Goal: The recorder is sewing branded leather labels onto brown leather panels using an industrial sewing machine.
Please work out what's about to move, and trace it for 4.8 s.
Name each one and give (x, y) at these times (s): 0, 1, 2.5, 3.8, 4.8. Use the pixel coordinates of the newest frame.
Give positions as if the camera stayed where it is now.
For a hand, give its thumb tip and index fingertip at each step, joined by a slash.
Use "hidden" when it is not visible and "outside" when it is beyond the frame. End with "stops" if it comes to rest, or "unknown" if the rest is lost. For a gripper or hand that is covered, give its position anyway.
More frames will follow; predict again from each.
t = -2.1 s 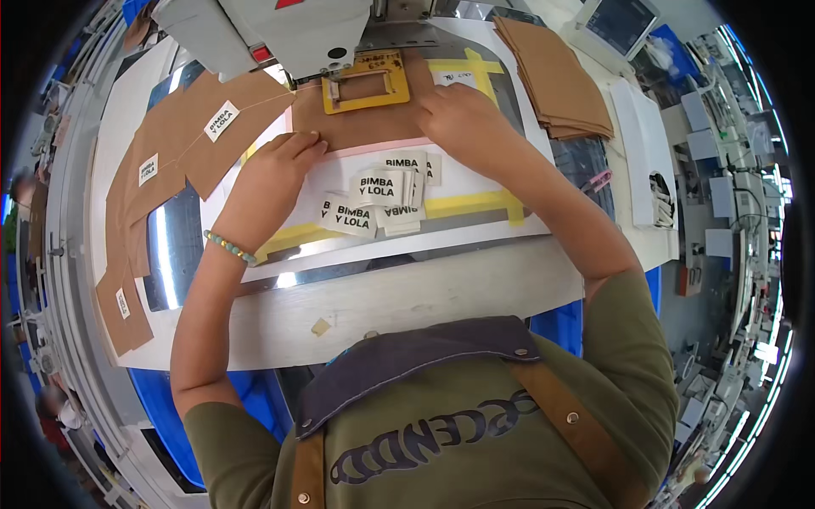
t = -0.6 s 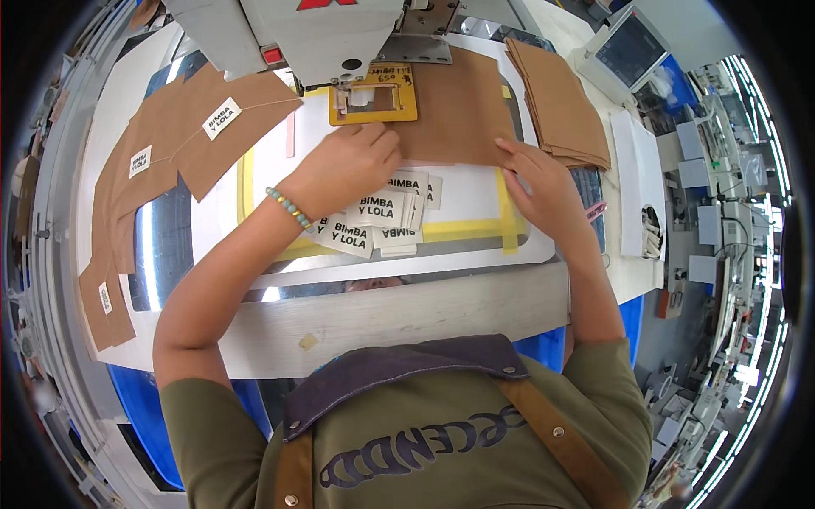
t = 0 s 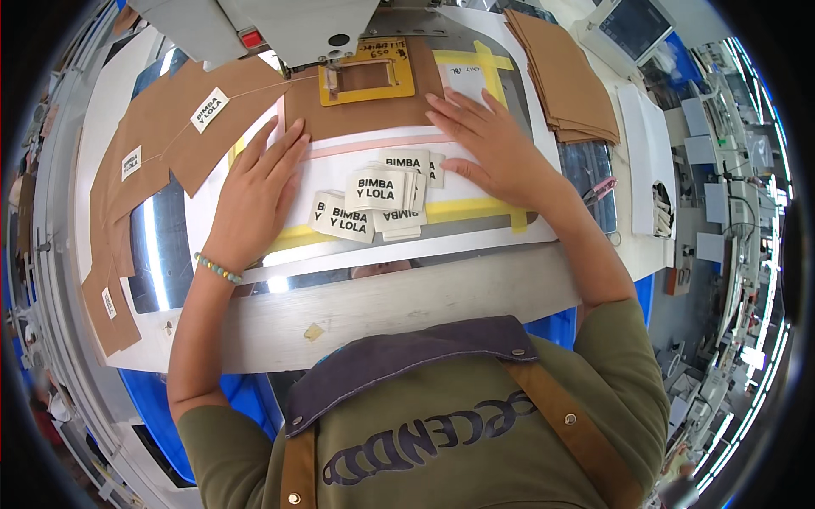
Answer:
white BIMBA Y LOLA label: (377, 188) (377, 188) (383, 156) (348, 81) (352, 74)
left hand: (284, 175)/(305, 136) (288, 184)/(295, 124) (334, 247)/(335, 193) (334, 143)/(344, 99) (431, 325)/(430, 317)
right hand: (445, 163)/(432, 114) (458, 169)/(446, 115) (408, 181)/(404, 151) (385, 107)/(357, 98) (379, 95)/(353, 88)

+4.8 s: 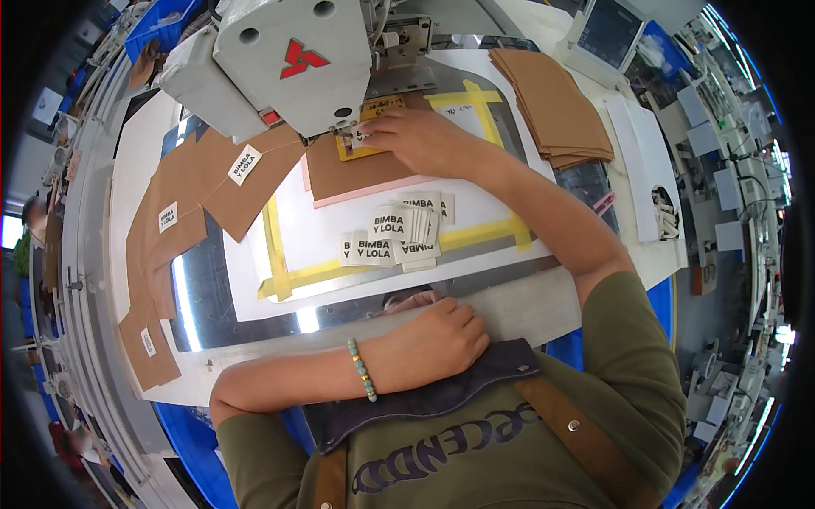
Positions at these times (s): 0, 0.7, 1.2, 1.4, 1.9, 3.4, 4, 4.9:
brown leather panel: (363, 163) (363, 163) (363, 163) (363, 163) (363, 163) (363, 163) (395, 157) (224, 164)
brown leather panel: (247, 168) (247, 168) (247, 168) (247, 168) (247, 168) (247, 168) (247, 168) (162, 209)
white BIMBA Y LOLA label: (365, 132) (365, 118) (365, 118) (365, 118) (365, 118) (365, 118) (396, 133) (224, 169)
left hand: (456, 346)/(455, 339) (313, 192)/(322, 157) (338, 162)/(343, 135) (349, 161)/(361, 134) (353, 167)/(364, 140) (305, 177)/(298, 133) (340, 184)/(334, 154) (193, 209)/(190, 200)
right hand: (391, 146)/(367, 141) (459, 113)/(445, 95) (472, 100)/(461, 86) (481, 98)/(469, 85) (483, 103)/(473, 91) (438, 158)/(428, 130) (442, 181)/(447, 158) (553, 118)/(558, 114)

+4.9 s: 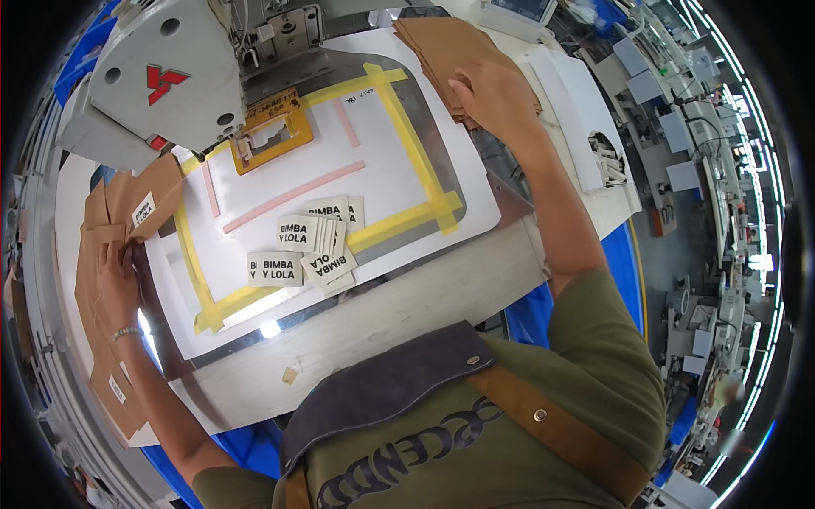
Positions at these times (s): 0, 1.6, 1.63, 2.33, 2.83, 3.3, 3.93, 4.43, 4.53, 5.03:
brown leather panel: (458, 61) (419, 75) (419, 75) (414, 90) (421, 84) (392, 90) (278, 155) (276, 153) (274, 156) (268, 161)
left hand: (126, 253)/(123, 244) (325, 203)/(327, 141) (332, 195)/(337, 132) (371, 167)/(374, 148) (348, 163)/(356, 140) (348, 163)/(344, 151) (237, 225)/(238, 200) (248, 251)/(238, 208) (244, 252)/(235, 212) (228, 239)/(225, 206)
right hand: (454, 82)/(462, 77) (356, 164)/(354, 160) (357, 165)/(355, 162) (474, 78)/(476, 77) (503, 48)/(500, 48) (422, 164)/(419, 124) (351, 178)/(334, 147) (352, 210)/(335, 153) (350, 216)/(333, 154) (369, 205)/(348, 150)

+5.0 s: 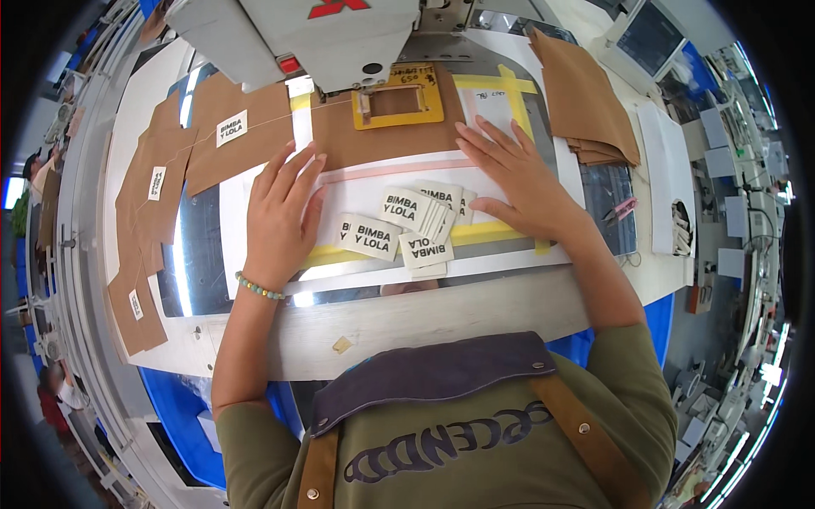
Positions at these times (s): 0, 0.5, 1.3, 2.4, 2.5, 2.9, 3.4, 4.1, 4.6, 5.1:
white BIMBA Y LOLA label: (401, 207) (401, 207) (401, 207) (401, 208) (405, 207) (395, 109) (387, 105) (392, 105) (377, 111) (376, 111)
left hand: (313, 191)/(321, 157) (327, 198)/(333, 157) (329, 203)/(337, 160) (331, 206)/(341, 176) (332, 207)/(341, 177) (357, 172)/(370, 134) (369, 156)/(383, 116) (258, 129)/(292, 96) unknown
right hand: (469, 203)/(463, 143) (465, 195)/(459, 134) (479, 194)/(465, 146) (409, 228)/(414, 197) (412, 225)/(417, 196) (402, 119)/(401, 98) (428, 130)/(418, 110) (422, 119)/(391, 112) (413, 122)/(392, 112) (395, 130)/(384, 105)

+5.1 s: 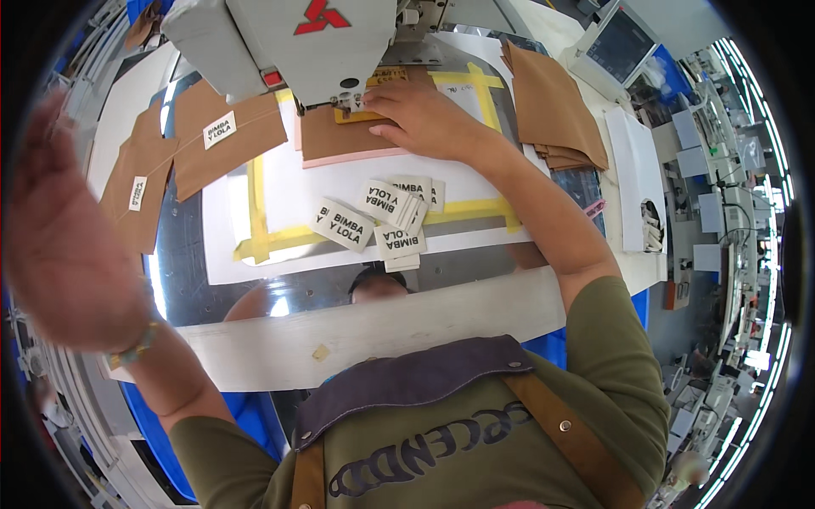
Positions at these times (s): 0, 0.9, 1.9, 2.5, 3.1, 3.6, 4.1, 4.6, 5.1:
brown leather panel: (225, 135) (225, 135) (225, 135) (225, 135) (225, 135) (225, 135) (143, 145) (126, 178) (126, 178)
brown leather panel: (363, 130) (363, 130) (363, 130) (363, 130) (363, 130) (363, 121) (204, 134) stops
brown leather panel: (555, 104) (555, 104) (555, 104) (555, 104) (555, 104) (555, 104) (553, 89) (436, 96) (348, 126)
white BIMBA Y LOLA label: (361, 108) (360, 104) (360, 104) (360, 104) (360, 104) (353, 101) (199, 133) stops
right hand: (375, 131)/(366, 107) (481, 97)/(476, 88) (479, 101)/(473, 92) (443, 128)/(433, 118) (412, 159)/(416, 145) (413, 141)/(414, 139) (518, 118)/(513, 104) (387, 156)/(380, 149) (432, 170)/(423, 136)

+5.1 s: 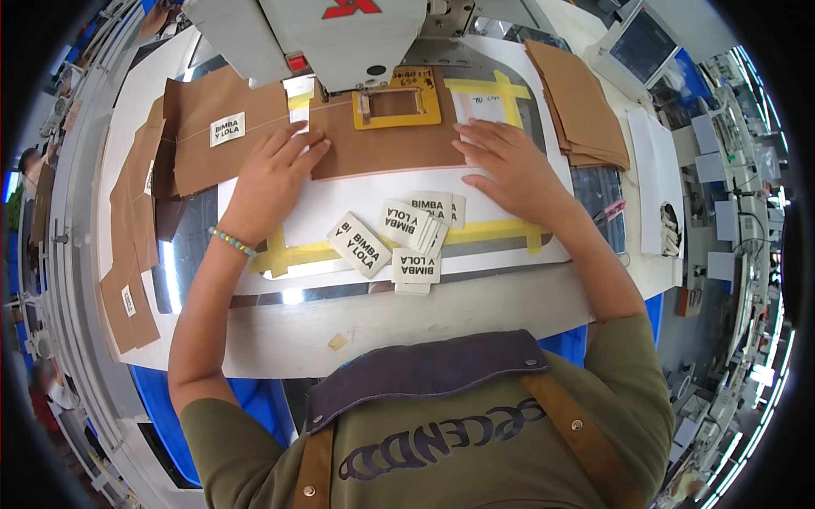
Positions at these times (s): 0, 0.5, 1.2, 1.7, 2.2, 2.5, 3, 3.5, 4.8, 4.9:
small stack of white labels: (415, 270) (415, 270) (415, 270) (415, 270) (415, 270) (415, 270) (415, 270) (422, 248) (431, 246) (445, 256)
small stack of white labels: (359, 244) (359, 244) (359, 244) (359, 244) (359, 244) (359, 244) (359, 244) (382, 223) (395, 227) (396, 225)
fanned stack of white labels: (414, 227) (414, 227) (414, 227) (414, 227) (414, 227) (414, 227) (414, 227) (421, 202) (435, 207) (436, 206)
left hand: (300, 169)/(323, 147) (325, 197)/(337, 152) (326, 202)/(329, 152) (333, 200)/(330, 153) (331, 207)/(340, 157) (327, 205)/(332, 157) (330, 234)/(337, 179) (373, 248)/(387, 195) (396, 244)/(413, 193) (396, 242)/(413, 193)
right hand: (466, 179)/(458, 145) (466, 179)/(455, 131) (465, 193)/(449, 147) (468, 191)/(454, 141) (474, 193)/(462, 143) (478, 193)/(458, 151) (432, 281)/(406, 267) (429, 262)/(411, 243) (453, 257)/(438, 249) (465, 252)/(447, 247)

